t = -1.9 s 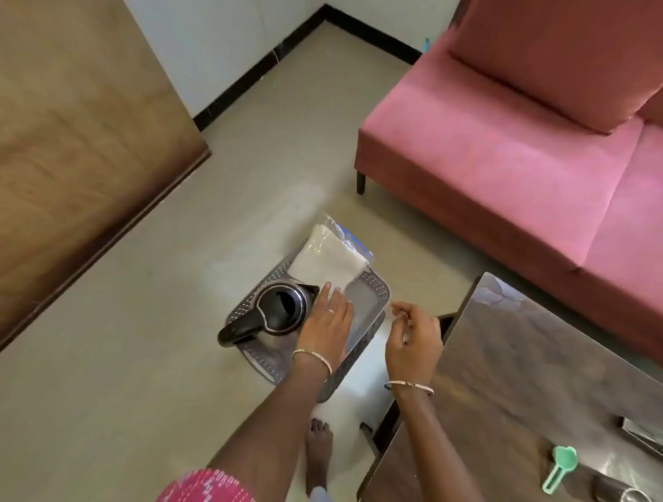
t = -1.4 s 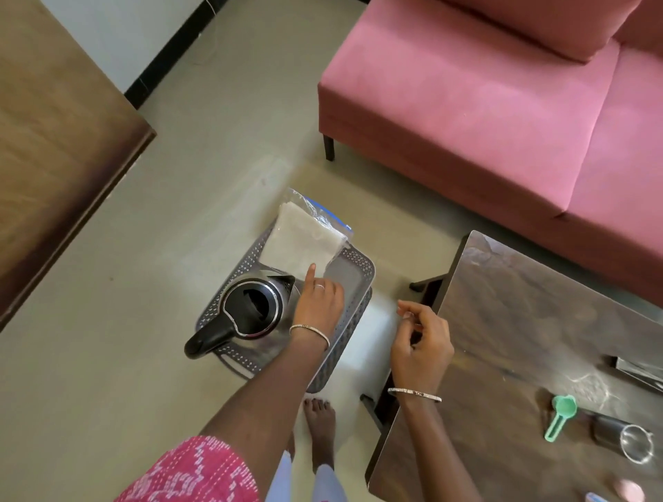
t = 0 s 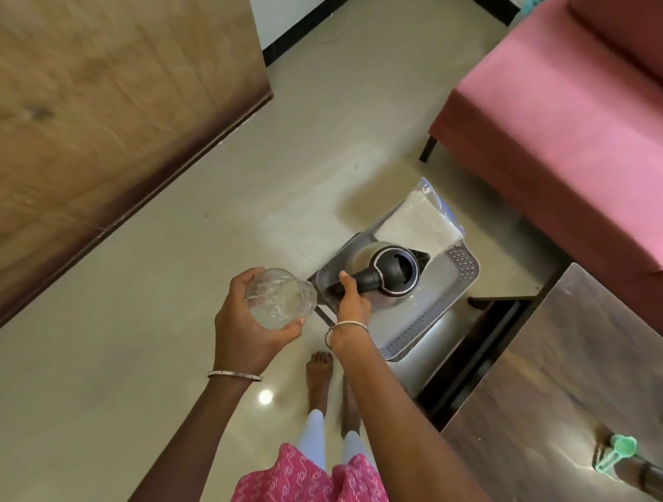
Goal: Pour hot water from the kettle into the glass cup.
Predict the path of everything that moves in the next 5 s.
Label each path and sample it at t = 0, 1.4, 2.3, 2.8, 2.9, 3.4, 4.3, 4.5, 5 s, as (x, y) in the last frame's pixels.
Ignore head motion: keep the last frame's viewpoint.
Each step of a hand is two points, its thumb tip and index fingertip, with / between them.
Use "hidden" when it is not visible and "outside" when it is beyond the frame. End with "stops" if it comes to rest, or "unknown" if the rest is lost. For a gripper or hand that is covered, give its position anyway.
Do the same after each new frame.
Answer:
steel electric kettle: (385, 271) (485, 340) (498, 382) (519, 370) (518, 369) (509, 375) (495, 382) (494, 382) (487, 383)
clear glass cup: (280, 299) (347, 286) (348, 311) (353, 321) (353, 321) (354, 327) (344, 328) (343, 325) (341, 319)
left hand: (304, 322)/(265, 273) (364, 330)/(349, 250) (374, 356)/(344, 273) (382, 365)/(347, 279) (383, 367)/(348, 281) (379, 367)/(347, 289) (371, 369)/(336, 289) (370, 367)/(333, 288) (368, 361)/(333, 283)
right hand: (336, 275)/(337, 285) (553, 400)/(589, 400) (538, 464)/(651, 454) (557, 446)/outside (556, 446)/outside (535, 445)/outside (510, 454)/(632, 451) (504, 452)/(615, 440) (491, 442)/(601, 437)

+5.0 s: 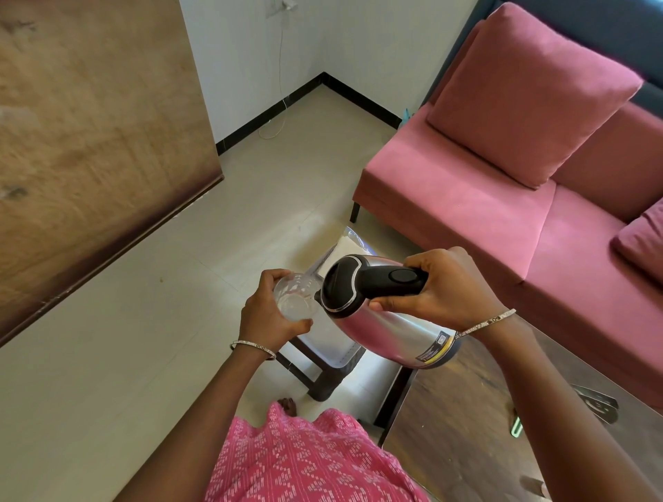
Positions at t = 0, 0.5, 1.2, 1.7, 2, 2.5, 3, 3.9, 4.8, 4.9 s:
steel electric kettle: (385, 313) (381, 309) (381, 305) (383, 306) (384, 304) (388, 304) (387, 307) (384, 298) (385, 291) (385, 290)
right hand: (372, 305)/(416, 295) (367, 302)/(411, 290) (367, 297)/(413, 287) (369, 298)/(413, 288) (370, 297)/(414, 287) (373, 297)/(421, 288) (372, 299)/(420, 290) (369, 290)/(415, 282) (369, 282)/(415, 273) (370, 280)/(413, 273)

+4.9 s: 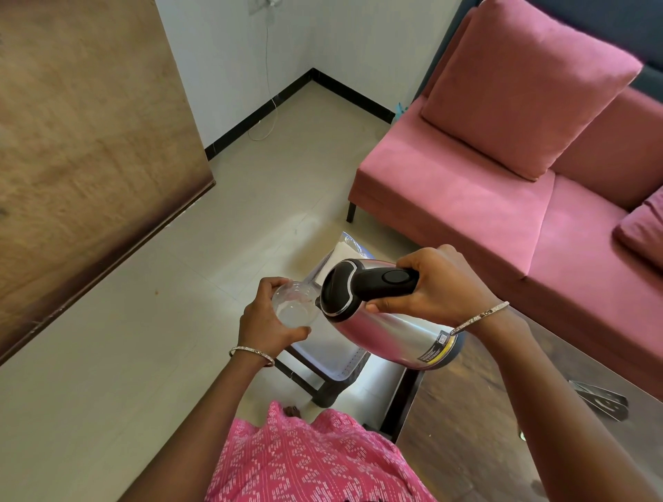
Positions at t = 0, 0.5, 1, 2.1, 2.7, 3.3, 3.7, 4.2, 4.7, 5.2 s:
steel electric kettle: (385, 315) (383, 312) (382, 310) (386, 311) (390, 311) (391, 309) (381, 308) (348, 301) (333, 300) (326, 312)
clear glass cup: (296, 305) (295, 304) (293, 303) (299, 300) (304, 299) (305, 300) (301, 299) (269, 311) (267, 312) (257, 322)
left hand: (315, 331)/(289, 281) (313, 330)/(288, 281) (313, 329)/(286, 279) (318, 325)/(292, 277) (323, 327)/(298, 277) (322, 327)/(297, 279) (319, 326)/(293, 278) (289, 336)/(268, 291) (284, 335)/(264, 293) (275, 345)/(254, 302)
right hand: (368, 306)/(415, 295) (364, 302)/(413, 289) (361, 299)/(407, 287) (365, 298)/(411, 284) (371, 296)/(412, 283) (370, 295)/(417, 283) (381, 299)/(414, 290) (350, 289)/(362, 290) (331, 300)/(341, 314) (314, 323)/(320, 340)

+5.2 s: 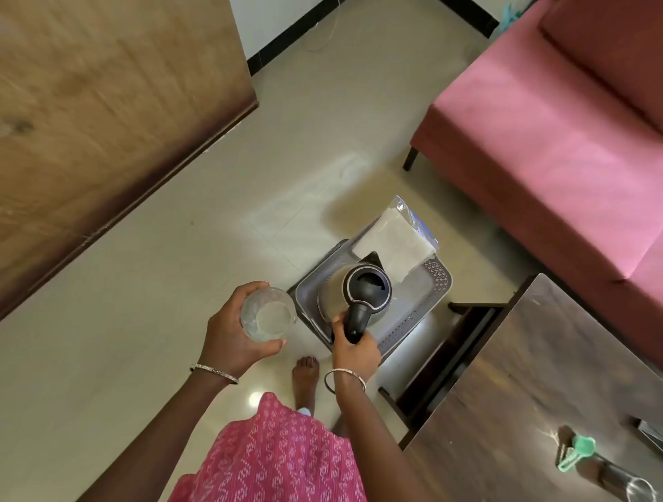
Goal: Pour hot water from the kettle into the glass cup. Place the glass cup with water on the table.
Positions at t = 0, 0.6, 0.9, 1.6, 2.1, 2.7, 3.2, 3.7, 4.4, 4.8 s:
clear glass cup: (268, 315) (251, 335) (260, 348) outside outside outside outside outside outside outside
left hand: (287, 346)/(268, 289) (274, 366)/(250, 308) (284, 380)/(261, 319) outside outside outside outside outside outside outside
right hand: (339, 315)/(344, 333) (305, 287)/(318, 298) (310, 298)/(312, 304) outside/(474, 497) outside outside outside outside outside outside

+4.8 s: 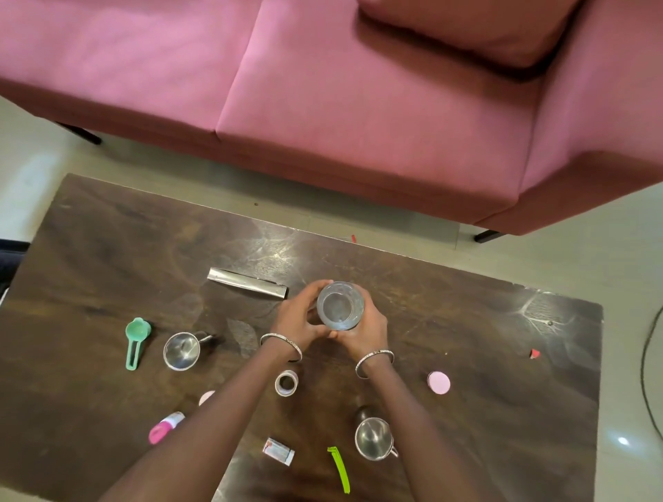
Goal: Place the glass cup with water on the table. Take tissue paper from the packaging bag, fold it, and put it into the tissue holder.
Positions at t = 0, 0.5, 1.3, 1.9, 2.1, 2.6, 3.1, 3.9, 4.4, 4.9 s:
left hand: (337, 339)/(334, 287) (329, 336)/(328, 284) (159, 477)/(160, 465) outside outside outside outside outside outside outside
right hand: (322, 333)/(343, 287) (322, 332)/(347, 289) (213, 469)/(213, 464) outside outside outside outside outside outside outside

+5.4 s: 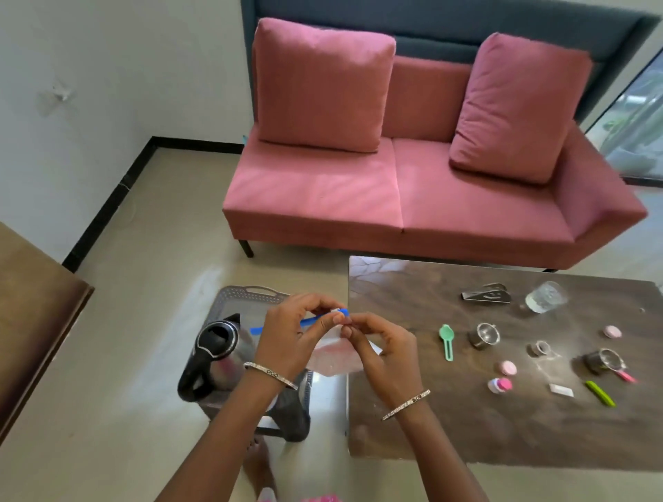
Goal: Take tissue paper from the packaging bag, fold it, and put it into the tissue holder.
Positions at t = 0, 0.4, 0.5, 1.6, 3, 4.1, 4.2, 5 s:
clear zip bag of tissues: (326, 347) (497, 479) (532, 495) (609, 359) (597, 288) (642, 310) (643, 310) (598, 299)
left hand: (341, 315)/(342, 310) (529, 433)/(523, 421) (580, 460)/(569, 442) (599, 326)/(610, 323) (542, 256)/(527, 277) (611, 303)/(585, 295) (607, 304)/(583, 295) (558, 291)/(545, 287)
right hand: (346, 328)/(341, 321) (540, 436)/(535, 425) (574, 447)/(575, 448) outside outside outside outside outside/(652, 268)

